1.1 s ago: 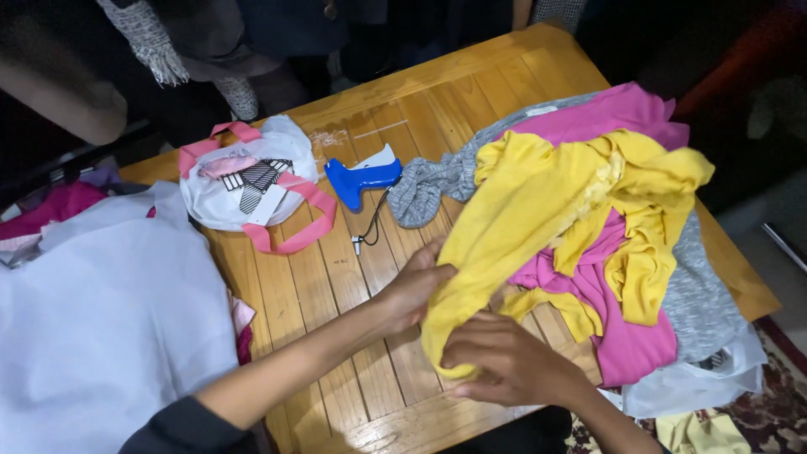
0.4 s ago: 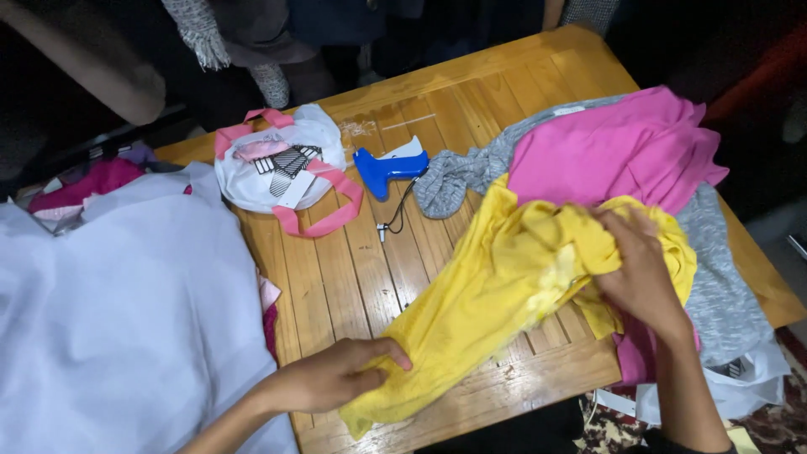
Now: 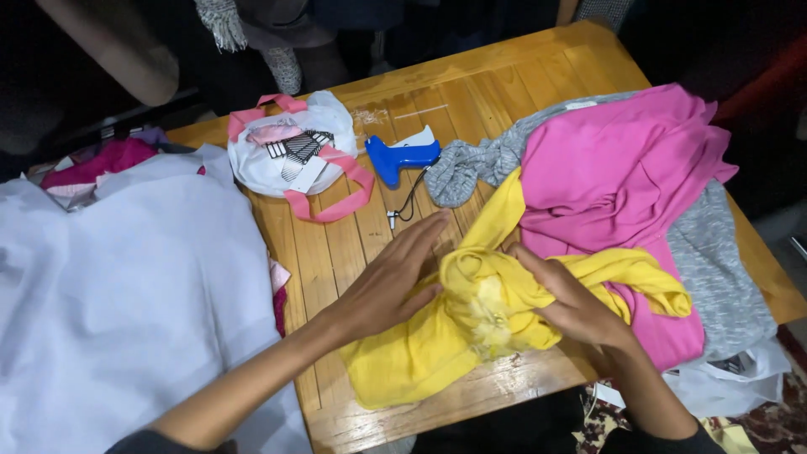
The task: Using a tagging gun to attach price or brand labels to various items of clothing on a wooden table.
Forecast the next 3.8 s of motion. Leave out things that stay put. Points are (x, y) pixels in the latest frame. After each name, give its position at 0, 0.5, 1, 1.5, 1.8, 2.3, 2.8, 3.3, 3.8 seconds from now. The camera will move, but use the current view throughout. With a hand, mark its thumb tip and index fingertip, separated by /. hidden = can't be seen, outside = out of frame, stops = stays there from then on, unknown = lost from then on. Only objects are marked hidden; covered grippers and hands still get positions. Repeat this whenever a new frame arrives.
yellow long-sleeved top: (485, 309) (452, 322) (420, 322) (384, 281) (381, 285) (370, 282) (362, 283) (369, 300) (370, 308)
left hand: (438, 285)/(451, 222) (389, 325)/(406, 301) (330, 327)/(342, 313) (312, 348)/(310, 333) (340, 296)/(319, 283) (290, 254)/(299, 259) (266, 254)/(275, 259) (302, 267)/(300, 278) (347, 284)/(346, 283)
right hand: (530, 305)/(518, 272) (517, 302)/(488, 271) (484, 251)/(464, 251) (466, 291)/(455, 288) (454, 267)/(449, 257) (437, 205)/(431, 219) (421, 231)/(420, 230) (390, 288)/(409, 293) (376, 273)/(383, 278)

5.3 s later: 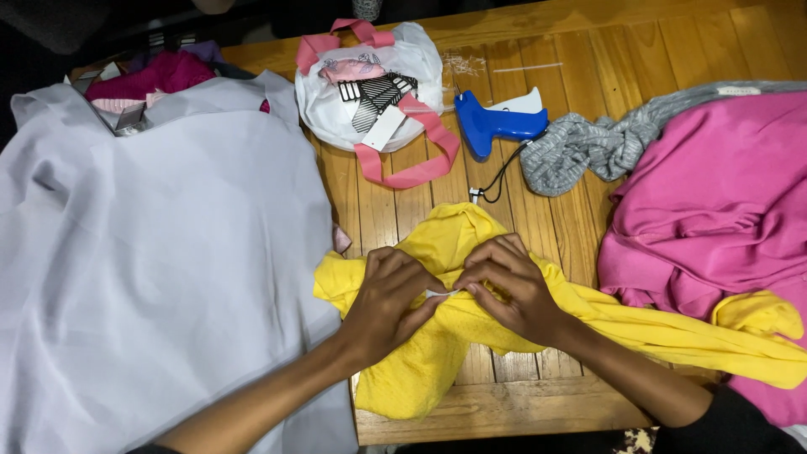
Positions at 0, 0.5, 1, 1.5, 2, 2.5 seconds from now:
left hand: (446, 297)/(445, 292) (444, 306)/(436, 318) (445, 304)/(437, 314) (445, 295)/(444, 283) (442, 288)/(444, 272) (423, 249)/(418, 230)
right hand: (465, 280)/(458, 287) (463, 288)/(464, 293) (468, 290)/(481, 303) (469, 279)/(470, 275) (469, 272)/(464, 266) (475, 261)/(466, 256)

